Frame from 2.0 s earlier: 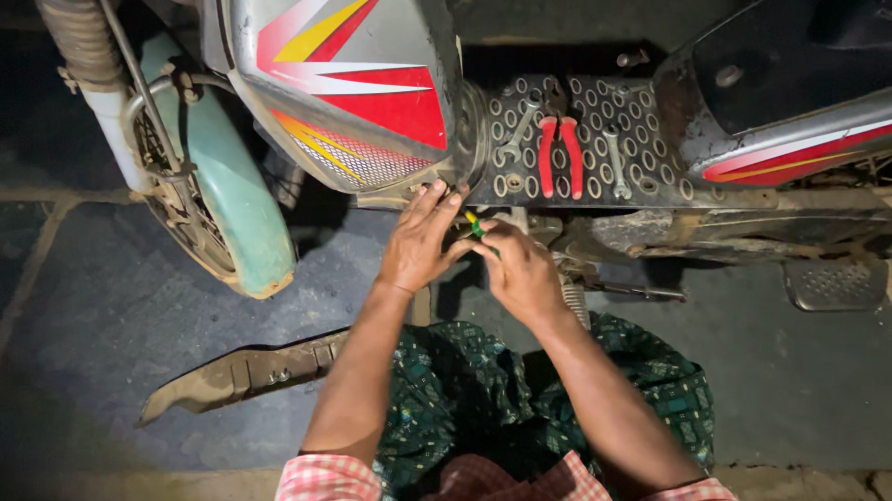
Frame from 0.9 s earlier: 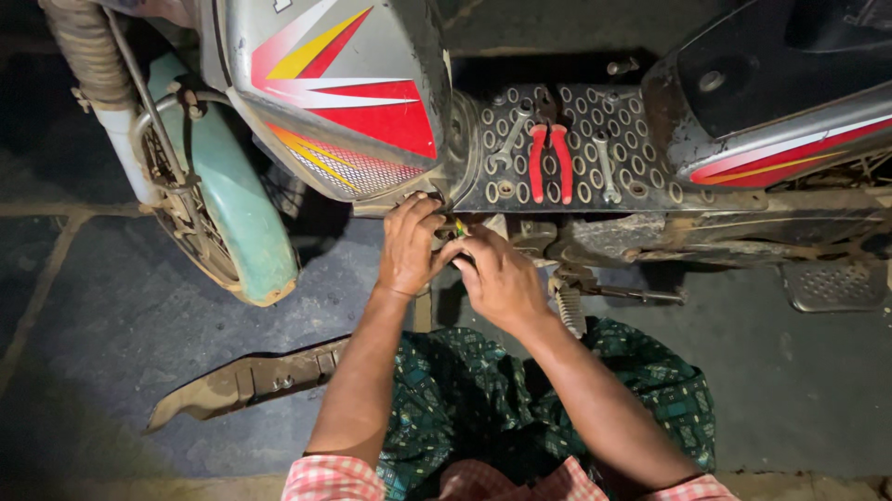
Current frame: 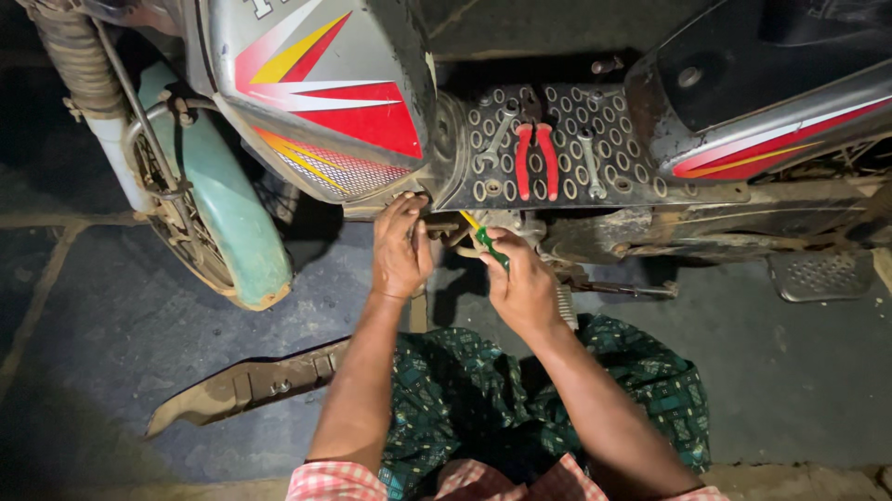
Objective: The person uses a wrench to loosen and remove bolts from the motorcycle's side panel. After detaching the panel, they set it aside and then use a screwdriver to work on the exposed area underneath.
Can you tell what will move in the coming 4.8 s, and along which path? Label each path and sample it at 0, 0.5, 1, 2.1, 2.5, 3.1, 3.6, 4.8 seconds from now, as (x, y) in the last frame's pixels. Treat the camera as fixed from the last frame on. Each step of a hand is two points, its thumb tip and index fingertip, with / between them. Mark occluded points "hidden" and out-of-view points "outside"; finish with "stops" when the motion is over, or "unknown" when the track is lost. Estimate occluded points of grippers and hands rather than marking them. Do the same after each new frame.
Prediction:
green and yellow screwdriver: (482, 237) (471, 240) (466, 241) (447, 231) (445, 226) (426, 251) hidden (437, 237)
left hand: (429, 229)/(421, 207) (480, 253)/(469, 224) (474, 245)/(466, 224) (457, 237)/(449, 214) (448, 242)/(441, 224) (446, 242)/(443, 218) (452, 237)/(448, 219) (439, 249)/(431, 230)
right hand: (486, 255)/(501, 245) (469, 262)/(480, 249) (462, 264)/(468, 245) (450, 256)/(441, 236) (438, 268)/(428, 237) (419, 263)/(422, 238) (429, 256)/(427, 236) (422, 271)/(426, 252)

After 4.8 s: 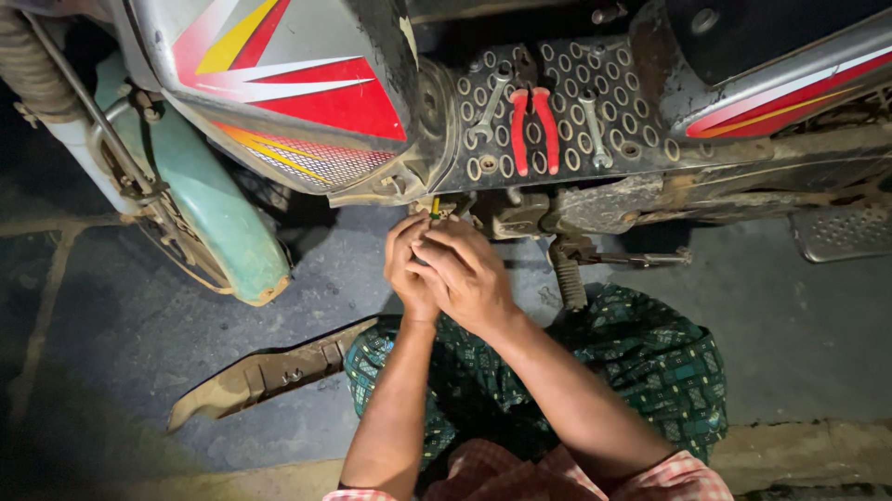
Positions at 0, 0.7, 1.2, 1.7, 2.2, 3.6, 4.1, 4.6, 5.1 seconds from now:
green and yellow screwdriver: (431, 225) (425, 237) (427, 238) (443, 235) (462, 224) (464, 236) (459, 229) (460, 225) (466, 218)
left hand: (435, 239)/(425, 217) (429, 243)/(426, 223) (433, 254)/(427, 237) (450, 249)/(442, 226) (479, 246)/(465, 214) (473, 241)/(469, 208) (458, 233)/(456, 202) (460, 233)/(459, 196) (460, 229)/(464, 194)
right hand: (417, 264)/(419, 244) (417, 278)/(401, 262) (411, 302)/(399, 283) (426, 286)/(421, 271) (466, 264)/(466, 245) (465, 249)/(480, 235) (453, 234)/(466, 221) (458, 229)/(471, 221) (467, 219)/(479, 215)

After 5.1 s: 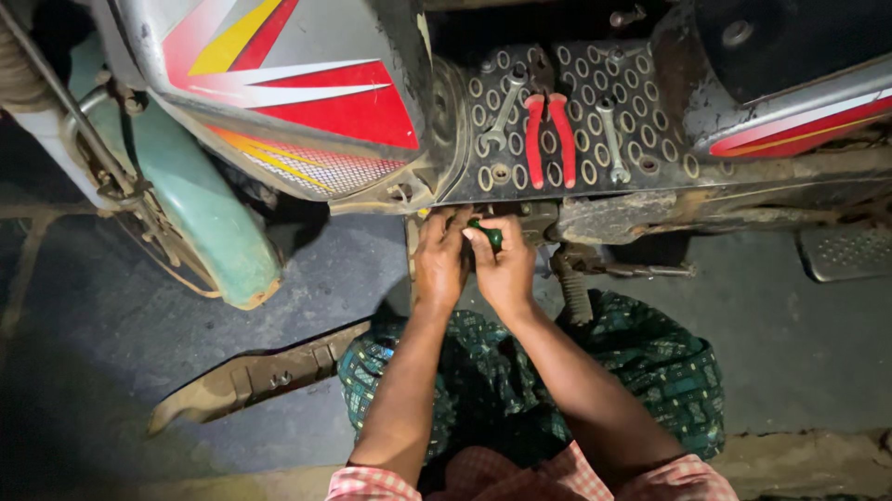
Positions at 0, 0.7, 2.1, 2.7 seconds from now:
right hand: (469, 229)/(482, 225) (459, 226)/(474, 218) (466, 226)/(478, 213) (451, 234)/(469, 223)

